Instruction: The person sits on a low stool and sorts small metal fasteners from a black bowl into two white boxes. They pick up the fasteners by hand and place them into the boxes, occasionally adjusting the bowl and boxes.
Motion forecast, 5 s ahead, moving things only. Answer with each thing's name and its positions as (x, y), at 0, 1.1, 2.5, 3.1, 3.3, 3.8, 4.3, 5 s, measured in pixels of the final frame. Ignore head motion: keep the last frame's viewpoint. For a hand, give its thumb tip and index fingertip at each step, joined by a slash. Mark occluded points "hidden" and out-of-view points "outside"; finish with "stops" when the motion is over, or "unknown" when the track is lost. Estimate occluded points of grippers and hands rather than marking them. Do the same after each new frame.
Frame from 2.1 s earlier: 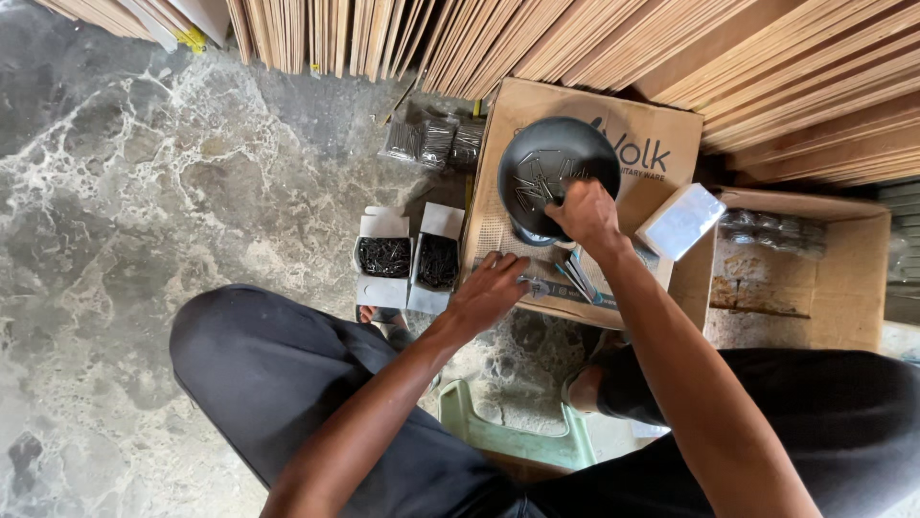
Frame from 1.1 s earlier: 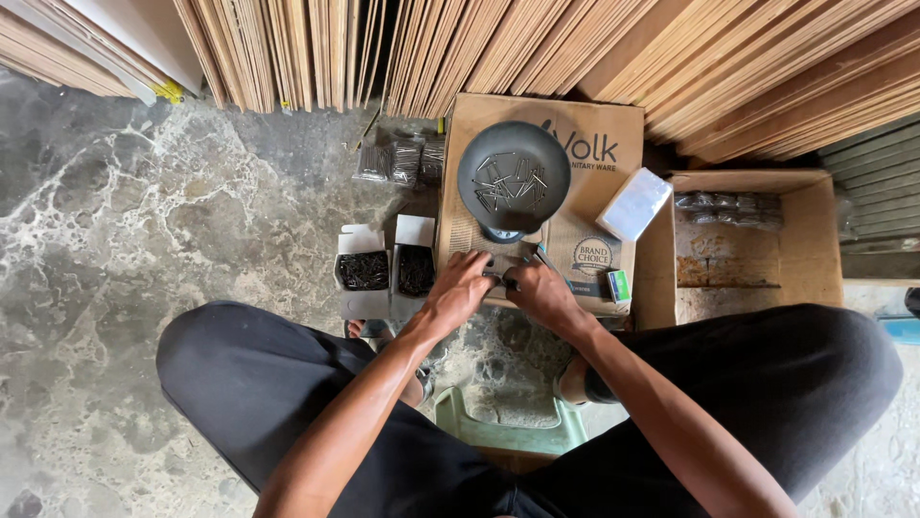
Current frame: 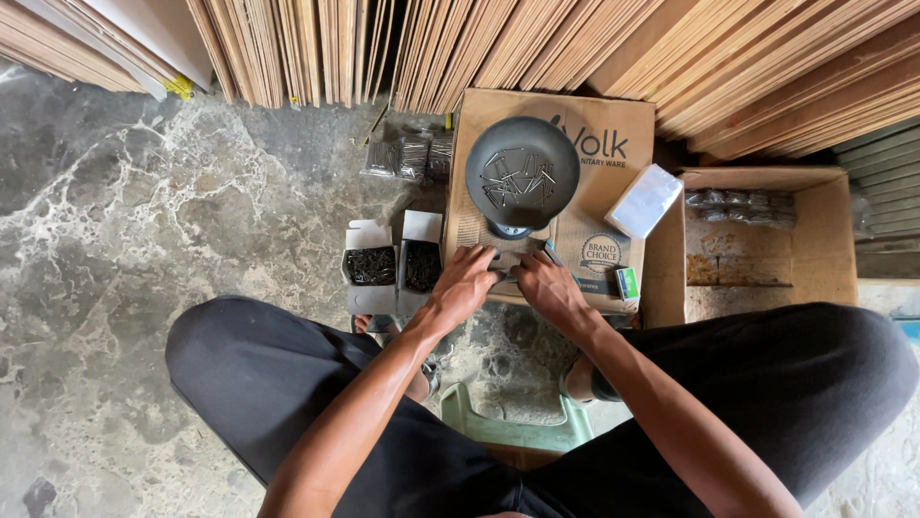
right hand: (520, 275)/(521, 279) (521, 286)/(532, 285) (509, 200)/(516, 183) (513, 282)/(535, 288) (512, 285)/(523, 282) (512, 281)/(513, 276) (514, 281)/(516, 278) (517, 289)/(520, 287)

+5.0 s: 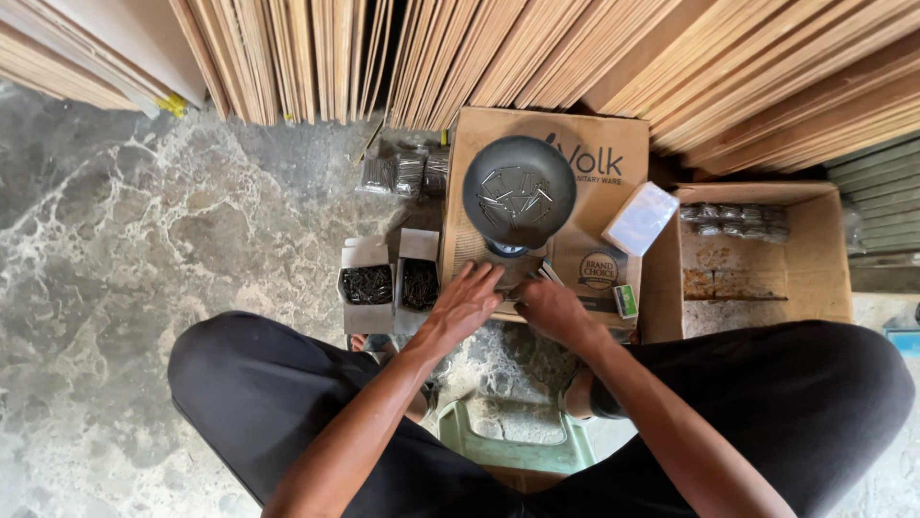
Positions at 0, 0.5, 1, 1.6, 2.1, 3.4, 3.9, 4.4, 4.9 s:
bunch of dark metal nails: hidden hidden (511, 211) (530, 286) (512, 291) hidden hidden hidden hidden
right hand: (516, 309)/(519, 306) (509, 231)/(523, 224) (499, 226)/(520, 220) (516, 299)/(527, 293) (514, 307)/(520, 301) (505, 297)/(502, 286) (502, 292)/(503, 283) (511, 294)/(507, 288) (508, 297)/(505, 290)

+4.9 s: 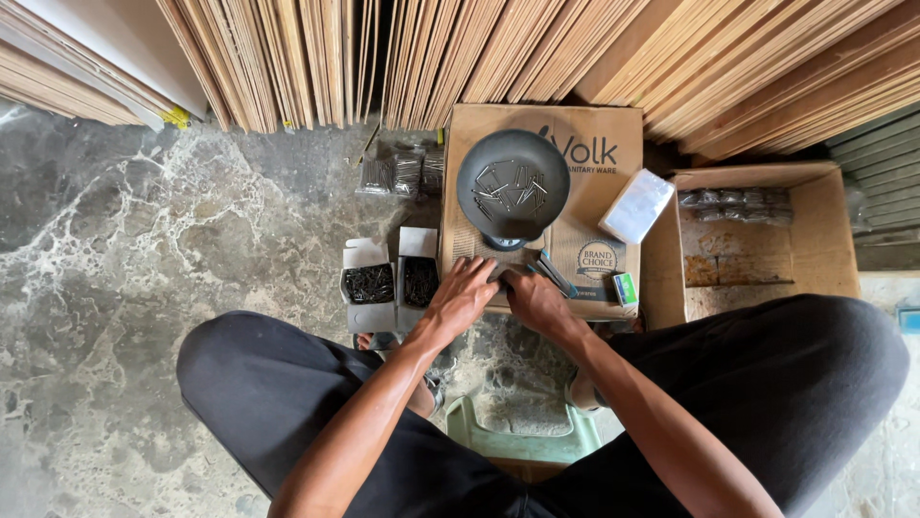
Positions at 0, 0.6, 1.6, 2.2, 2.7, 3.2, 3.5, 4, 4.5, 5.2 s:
bunch of dark metal nails: hidden hidden (519, 200) (514, 283) (501, 283) hidden hidden hidden hidden hidden
right hand: (506, 289)/(503, 283) (517, 228)/(519, 218) (504, 212)/(522, 197) (508, 289)/(513, 284) (507, 288)/(504, 285) (502, 288)/(503, 287) (510, 285)/(505, 282) (510, 297)/(500, 282) (506, 254)/(507, 249) (488, 221)/(493, 217)

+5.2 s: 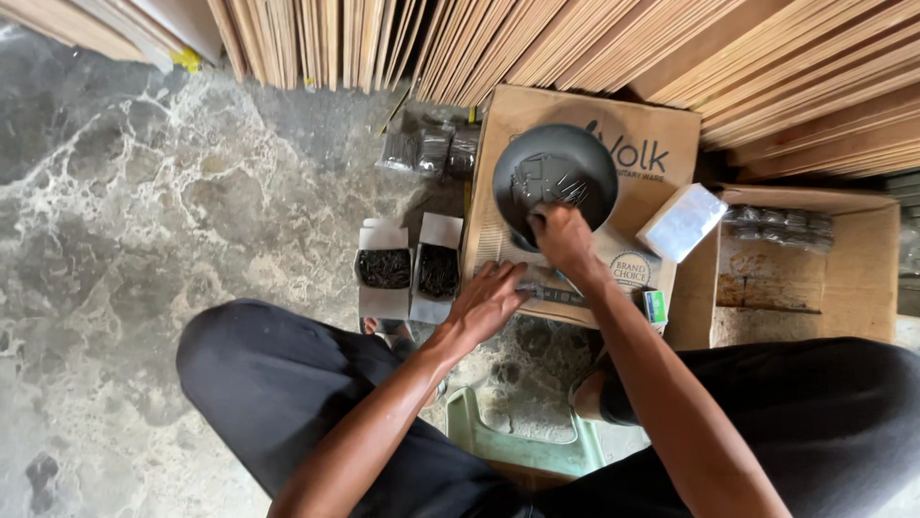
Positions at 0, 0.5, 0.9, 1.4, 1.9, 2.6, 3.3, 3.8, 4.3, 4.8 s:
bunch of dark metal nails: hidden hidden (528, 192) (577, 204) (547, 293) (533, 295) hidden hidden hidden hidden
right hand: (526, 223)/(531, 219) (512, 203)/(525, 189) (530, 209)/(541, 203) (562, 208)/(574, 203) (530, 299)/(532, 286) (535, 301)/(534, 299) (539, 306)/(541, 307) (536, 301)/(537, 303) (549, 307)/(548, 308) (574, 221)/(574, 202)

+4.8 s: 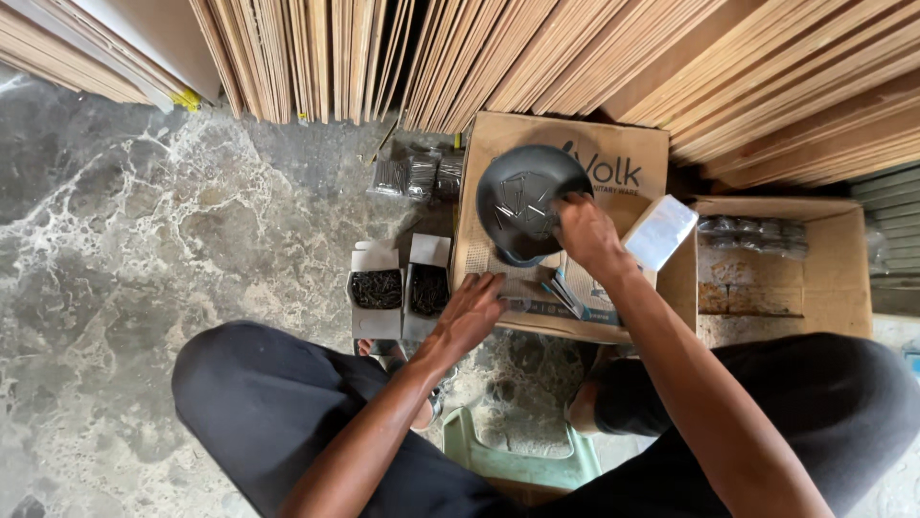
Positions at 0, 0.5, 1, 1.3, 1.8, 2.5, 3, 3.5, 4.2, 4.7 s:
bunch of dark metal nails: hidden hidden hidden (549, 220) (540, 292) (511, 300) hidden hidden hidden hidden
left hand: (497, 304)/(491, 314) (496, 302)/(494, 304) (498, 301)/(491, 309) (501, 304)/(489, 317) (508, 302)/(516, 293) (498, 311)/(488, 317) stops
right hand: (553, 233)/(552, 216) (549, 233)/(557, 224) (541, 233)/(558, 224) (535, 232)/(562, 221) (524, 306)/(540, 300) (511, 308)/(520, 303) (510, 306)/(513, 306) (521, 307)/(528, 302) (519, 318)/(525, 330) (514, 333)/(527, 328)

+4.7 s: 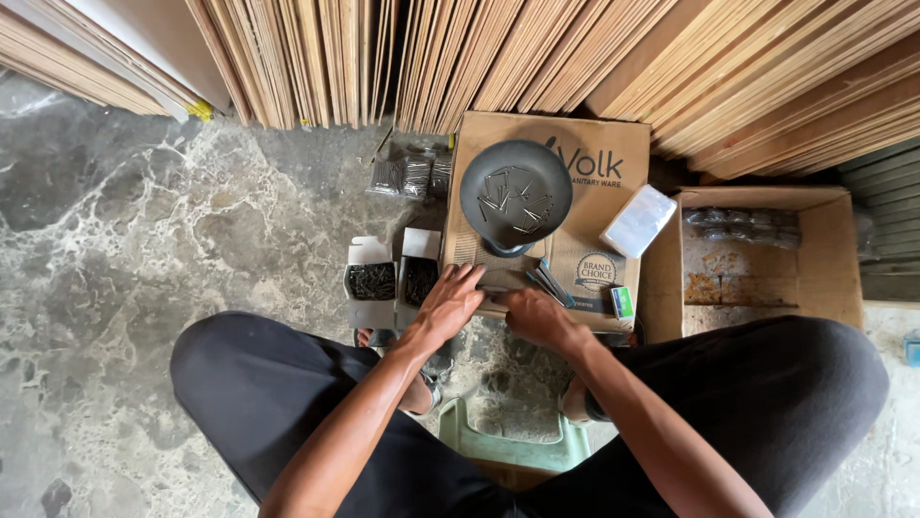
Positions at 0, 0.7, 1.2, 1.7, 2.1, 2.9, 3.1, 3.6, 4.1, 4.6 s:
bunch of dark metal nails: hidden hidden (527, 207) (534, 227) (509, 295) (498, 291) (497, 291) hidden hidden hidden
right hand: (500, 319)/(513, 315) (536, 222)/(534, 201) (531, 219)/(533, 212) (524, 239)/(527, 229) (504, 297)/(510, 294) (501, 294)/(505, 292) (497, 295)/(502, 294) (499, 291)/(501, 289) (493, 292)/(491, 288) (508, 289)/(503, 286)

